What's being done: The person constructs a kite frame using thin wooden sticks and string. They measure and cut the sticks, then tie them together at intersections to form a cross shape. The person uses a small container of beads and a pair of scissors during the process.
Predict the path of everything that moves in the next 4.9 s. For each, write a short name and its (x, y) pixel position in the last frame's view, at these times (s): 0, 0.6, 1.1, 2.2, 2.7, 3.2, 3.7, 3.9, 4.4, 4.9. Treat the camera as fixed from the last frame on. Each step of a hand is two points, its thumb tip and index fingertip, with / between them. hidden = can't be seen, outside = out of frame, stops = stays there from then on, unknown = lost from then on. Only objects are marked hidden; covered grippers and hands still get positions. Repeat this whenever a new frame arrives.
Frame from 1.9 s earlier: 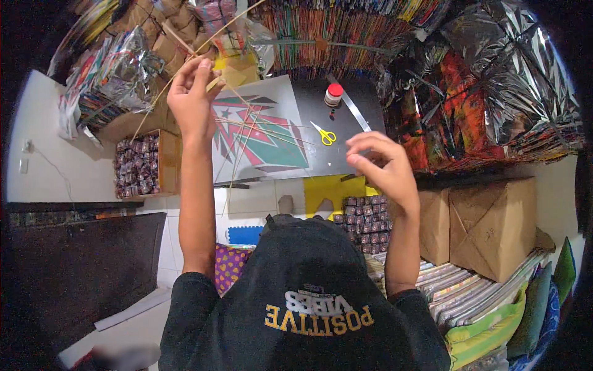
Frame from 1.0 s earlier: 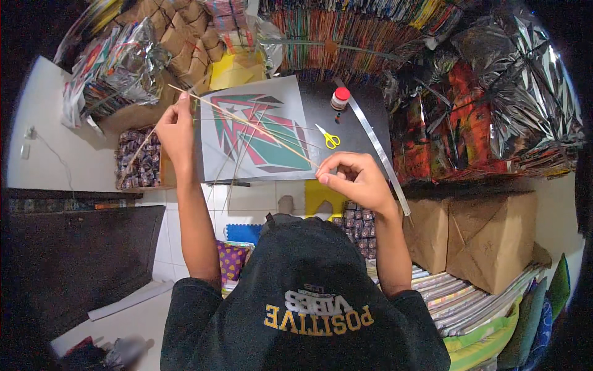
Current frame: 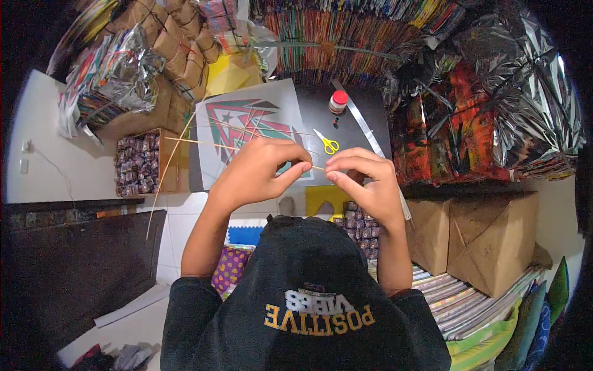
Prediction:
left hand: (305, 168)/(304, 164) (319, 177)/(326, 143) (322, 177)/(326, 149) (311, 177)/(316, 169) (313, 179)/(315, 172) (311, 170)/(315, 163) (313, 173)/(314, 166) (311, 168)/(312, 160) (307, 177)/(310, 169) (310, 178)/(313, 169)

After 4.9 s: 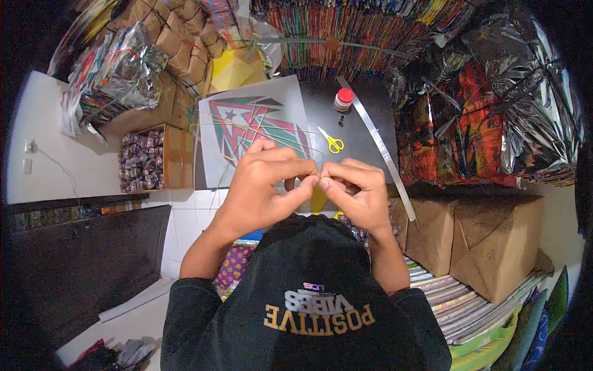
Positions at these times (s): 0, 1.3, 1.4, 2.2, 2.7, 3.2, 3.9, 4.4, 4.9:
cross-shaped wooden stick kite frame: (204, 158) (199, 172) (199, 171) (195, 170) (202, 165) (203, 164) stops
left hand: (310, 184)/(314, 175) (304, 167)/(306, 158) (305, 167)/(307, 158) (306, 173)/(308, 166) (310, 184)/(319, 171) (309, 186)/(316, 176) (304, 175)/(309, 165) (301, 172)/(305, 161) (303, 178)/(303, 159)
right hand: (323, 183)/(322, 174) (323, 168)/(323, 168) (322, 169)/(322, 168) (321, 168)/(319, 164) (321, 180)/(317, 177) (322, 180)/(316, 179) (321, 179)/(322, 180) (322, 171)/(320, 171) (313, 176)/(307, 173)

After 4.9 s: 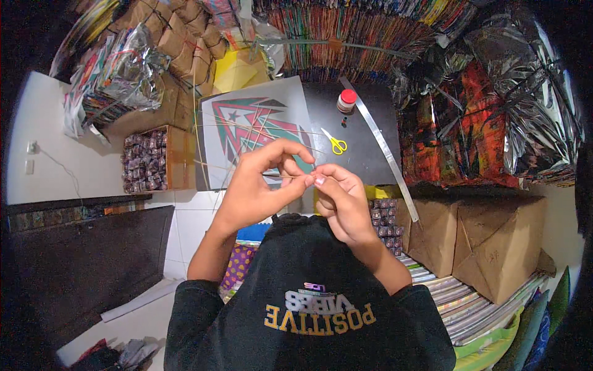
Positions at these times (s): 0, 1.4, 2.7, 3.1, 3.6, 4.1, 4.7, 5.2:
cross-shaped wooden stick kite frame: (211, 165) (211, 168) (200, 190) (197, 189) (199, 190) (202, 188) (205, 182) (207, 187)
left hand: (307, 180)/(307, 160) (305, 185)/(312, 175) (303, 174)/(305, 163) (303, 179)/(305, 169) (298, 177)/(297, 172) (308, 183)/(308, 168) (311, 190)/(317, 179) (310, 187)/(314, 178)
right hand: (317, 177)/(312, 175) (321, 179)/(316, 181) (317, 187)/(308, 178) (317, 184)/(317, 147) (320, 179)/(320, 177) (316, 181)/(310, 177) (321, 185)/(317, 185) (319, 185)/(317, 188)

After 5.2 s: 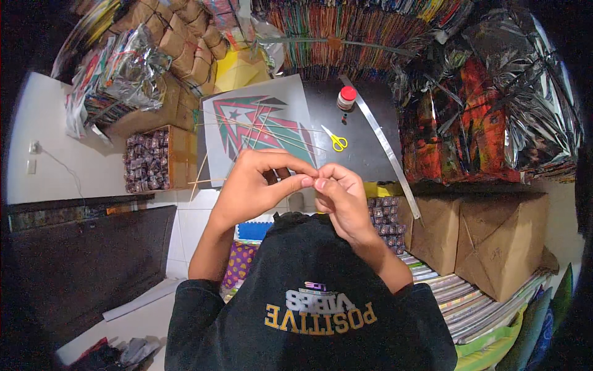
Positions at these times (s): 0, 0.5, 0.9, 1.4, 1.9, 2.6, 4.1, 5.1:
cross-shaped wooden stick kite frame: (206, 181) (207, 178) (194, 179) (195, 191) (196, 193) (207, 191) (203, 190) (201, 184)
left hand: (308, 181)/(312, 171) (305, 185)/(308, 177) (300, 177)/(302, 168) (299, 176)/(301, 171) (302, 183)/(302, 179) (302, 192)/(306, 181) (307, 178)/(309, 171) (303, 176)/(305, 170)
right hand: (317, 179)/(315, 182) (320, 177)/(319, 176) (317, 181)/(313, 176) (317, 185)/(310, 177) (318, 186)/(311, 177) (313, 188)/(313, 174) (318, 174)/(317, 171) (318, 177)/(319, 169)

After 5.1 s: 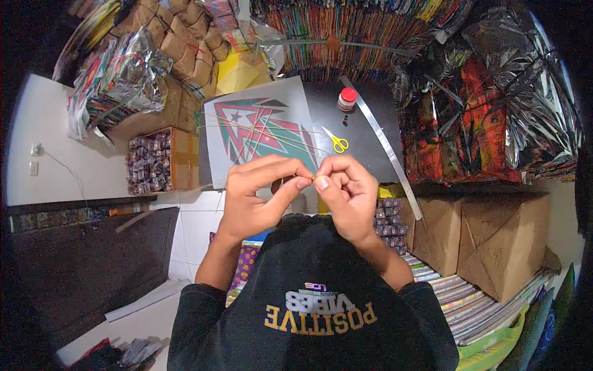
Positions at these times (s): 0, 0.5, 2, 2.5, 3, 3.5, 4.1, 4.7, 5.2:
cross-shaped wooden stick kite frame: (202, 187) (211, 162) (216, 154) (213, 138) (174, 135) (155, 127) (133, 138) (181, 133) (221, 128)
left hand: (302, 179)/(304, 172) (301, 181)/(301, 173) (297, 180)/(297, 170) (281, 173)/(283, 163) (226, 148)/(226, 139) (187, 134)/(184, 132) (161, 129)/(160, 126) (230, 144)/(229, 133) (293, 170)/(293, 157)
right hand: (318, 179)/(318, 171) (314, 185)/(318, 157) (316, 176)/(327, 150) (325, 171)/(322, 150) (355, 174)/(350, 173) (391, 171)/(390, 171) (415, 174)/(414, 173) (400, 155)/(410, 140) (315, 170)/(308, 155)

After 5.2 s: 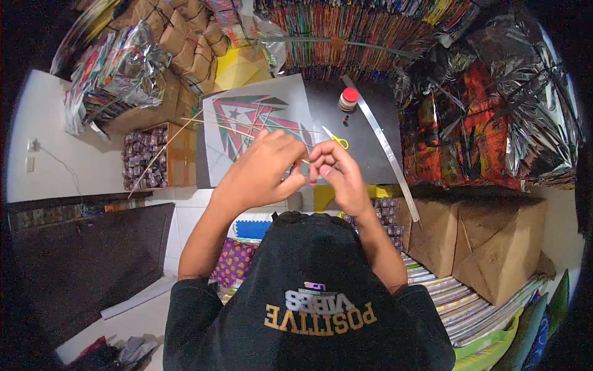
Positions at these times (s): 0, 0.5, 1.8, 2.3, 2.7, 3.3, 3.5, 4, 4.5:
cross-shaped wooden stick kite frame: (222, 127) (216, 121) (157, 125) (140, 129) (185, 120) (217, 109) (220, 102) (254, 74) (241, 82)
left hand: (295, 173)/(296, 159) (295, 175)/(299, 162) (216, 132)/(213, 121) (191, 126)/(187, 116) (259, 153)/(254, 141) (301, 171)/(298, 159) (302, 175)/(303, 161) (275, 128)/(273, 121) (245, 83)/(249, 78)
right hand: (318, 172)/(311, 157) (321, 166)/(318, 158) (380, 180)/(380, 190) (421, 167)/(416, 168) (395, 153)/(407, 132) (316, 165)/(315, 163) (315, 167)/(315, 168) (333, 165)/(332, 167) (322, 185)/(323, 185)

